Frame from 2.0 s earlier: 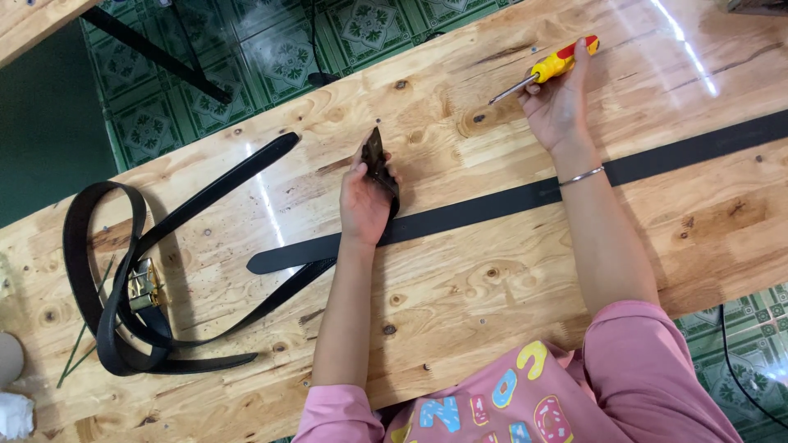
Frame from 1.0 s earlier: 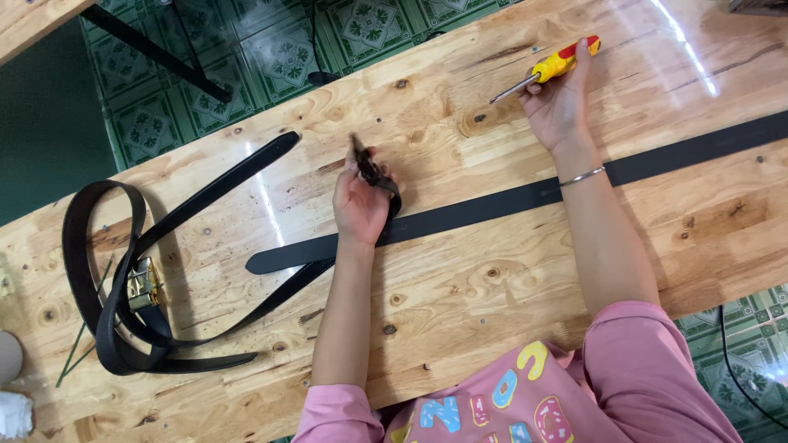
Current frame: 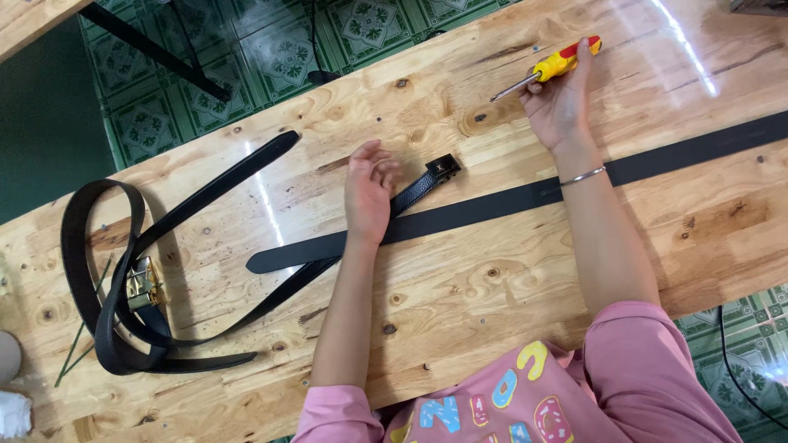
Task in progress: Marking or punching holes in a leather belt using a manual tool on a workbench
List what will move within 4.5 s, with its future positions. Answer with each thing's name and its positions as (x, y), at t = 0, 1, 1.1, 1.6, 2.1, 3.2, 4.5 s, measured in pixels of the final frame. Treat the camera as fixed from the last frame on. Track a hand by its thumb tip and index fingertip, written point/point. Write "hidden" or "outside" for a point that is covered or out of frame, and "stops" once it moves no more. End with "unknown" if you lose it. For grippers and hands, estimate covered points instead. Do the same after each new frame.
yellow and red screwdriver: (552, 66) (551, 67) (550, 67) (472, 128) (451, 243) (410, 199) (368, 198)
left hand: (369, 159)/(377, 146) (392, 175)/(396, 147) (390, 181)/(398, 147) (354, 179)/(354, 142) (356, 180)/(355, 140) (390, 204)/(412, 185) (345, 214)/(343, 160)
right hand: (583, 42)/(546, 63) (584, 42)/(546, 60) (582, 41)/(543, 60) (469, 111)/(462, 120) (418, 251)/(427, 238) (389, 224)/(388, 209) (380, 226)/(385, 218)

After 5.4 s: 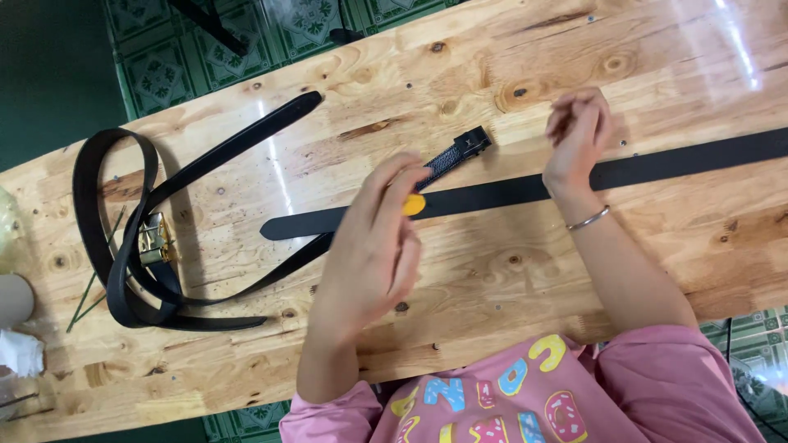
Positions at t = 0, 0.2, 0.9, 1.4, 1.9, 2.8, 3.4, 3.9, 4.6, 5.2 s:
yellow and red screwdriver: (412, 204) (387, 212) (381, 212) (367, 223) (369, 226) (368, 208) (373, 206) (396, 220) (334, 219) (340, 217)
left hand: (403, 226)/(430, 173) (409, 227)/(422, 198) (378, 235)/(361, 200) (355, 248)/(351, 211) (356, 247)/(355, 210) (395, 203)/(359, 208) (382, 209)/(372, 185) (414, 236)/(410, 210) (327, 232)/(313, 185) (334, 226)/(324, 178)
right hand: (582, 101)/(565, 109) (535, 111)/(519, 116) (502, 133)/(489, 140) stops

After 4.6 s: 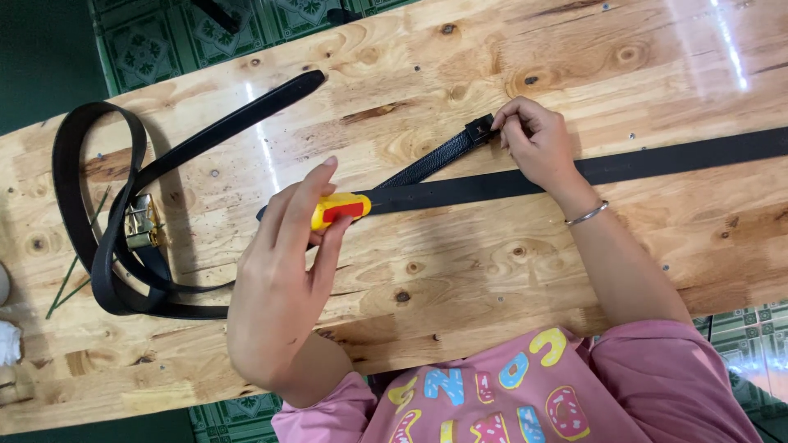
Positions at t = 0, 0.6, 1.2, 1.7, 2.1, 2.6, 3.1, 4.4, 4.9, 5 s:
yellow and red screwdriver: (350, 207) (356, 205) (354, 213) (383, 219) (381, 209) (382, 208) (389, 199) (382, 191) (352, 193) (354, 197)
left hand: (341, 220)/(330, 169) (348, 214)/(341, 163) (382, 192)/(359, 195) (404, 203)/(381, 210) (403, 192)/(380, 203) (406, 191)/(382, 198) (416, 188)/(393, 184) (394, 205)/(365, 174) (360, 207)/(331, 178) (362, 209)/(333, 180)

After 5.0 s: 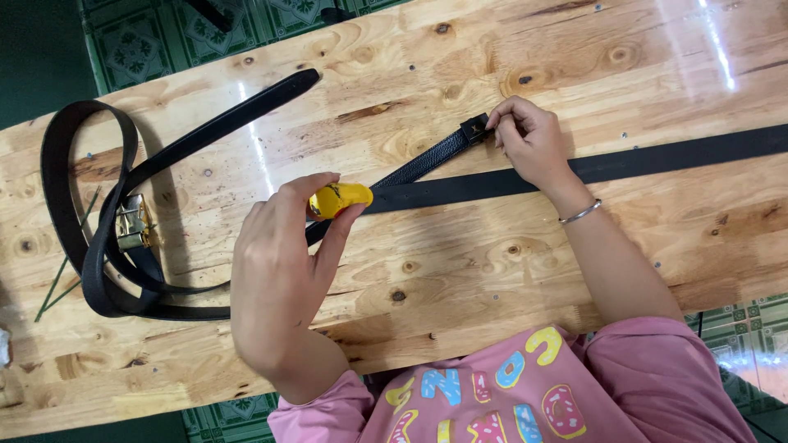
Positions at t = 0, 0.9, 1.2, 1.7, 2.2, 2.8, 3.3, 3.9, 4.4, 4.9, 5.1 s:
yellow and red screwdriver: (348, 197) (388, 197) (410, 203) (417, 201) (416, 199) (421, 195) (518, 172) (716, 112) (714, 128) (711, 126) (698, 135)
left hand: (357, 209)/(327, 180) (405, 220)/(374, 184) (426, 218)/(406, 192) (430, 218)/(412, 188) (431, 216)/(413, 185) (424, 209)/(435, 163) (427, 128)/(440, 131) (450, 130)/(452, 140) (454, 134)/(455, 146) (448, 133)/(454, 146) (448, 134)/(454, 145)
right hand: (504, 120)/(492, 127) (503, 119)/(490, 128) (503, 119)/(491, 129) (502, 120)/(489, 128) (504, 121)/(489, 128) (507, 121)/(491, 127) (471, 175)/(476, 164) (676, 90)/(685, 100) (669, 107)/(678, 120) (669, 104)/(667, 112) (659, 110)/(658, 120)

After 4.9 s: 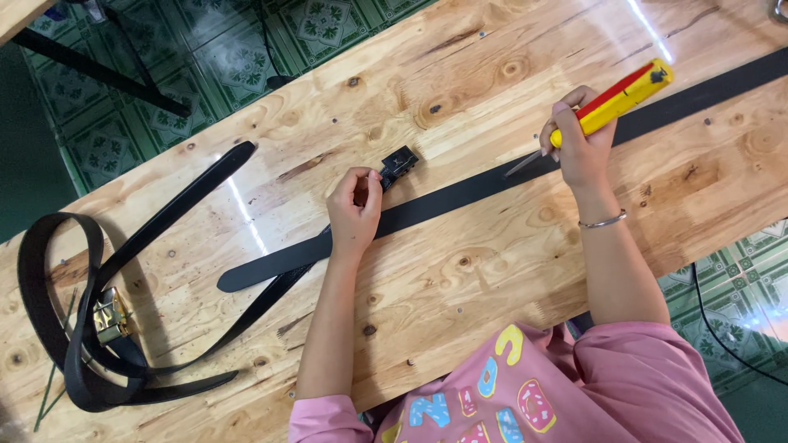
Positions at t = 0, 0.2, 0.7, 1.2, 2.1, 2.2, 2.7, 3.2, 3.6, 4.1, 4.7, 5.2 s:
yellow and red screwdriver: (593, 117) (584, 127) (588, 141) (601, 124) (641, 111) (641, 111) (594, 131) (586, 143) (557, 150) (517, 159) (573, 157) (567, 163)
left hand: (371, 173)/(381, 183) (371, 174)/(380, 182) (372, 179)/(382, 186) (372, 180)/(382, 187) (369, 181)/(380, 188) (370, 180)/(380, 189) (373, 182)/(381, 188) (392, 188)/(392, 192) stops
right hand: (554, 106)/(555, 112) (546, 113)/(549, 121) (551, 123)/(548, 138) (566, 109)/(566, 121) (609, 91)/(613, 100) (606, 94)/(611, 100) (557, 113)/(571, 123) (546, 126)/(557, 149) (520, 136)/(538, 157) (491, 158)/(516, 169) (556, 158)/(548, 153) (546, 170)/(559, 149)

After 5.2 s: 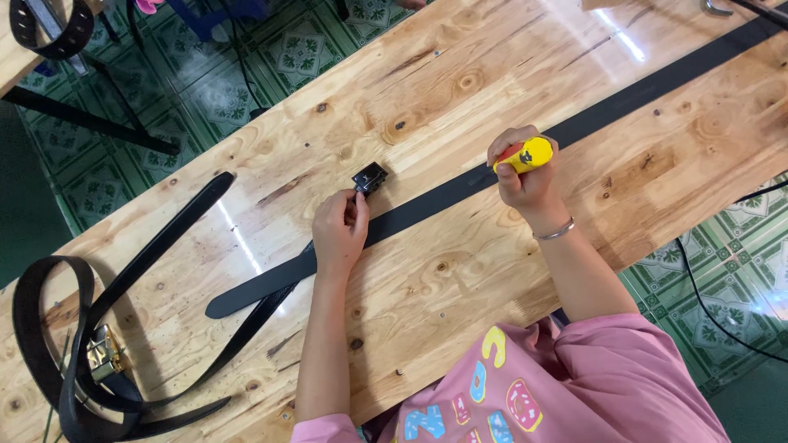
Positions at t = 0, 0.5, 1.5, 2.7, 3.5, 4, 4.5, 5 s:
yellow and red screwdriver: (517, 158) (518, 159) (507, 172) (526, 124) (540, 114) (547, 107) (540, 114) (550, 104)
right hand: (499, 166)/(509, 145) (501, 167)/(504, 153) (490, 181)/(500, 156) (493, 116)/(503, 129) (509, 104)/(518, 114) (513, 98)/(523, 107) (505, 106)/(514, 117) (516, 97)/(525, 102)

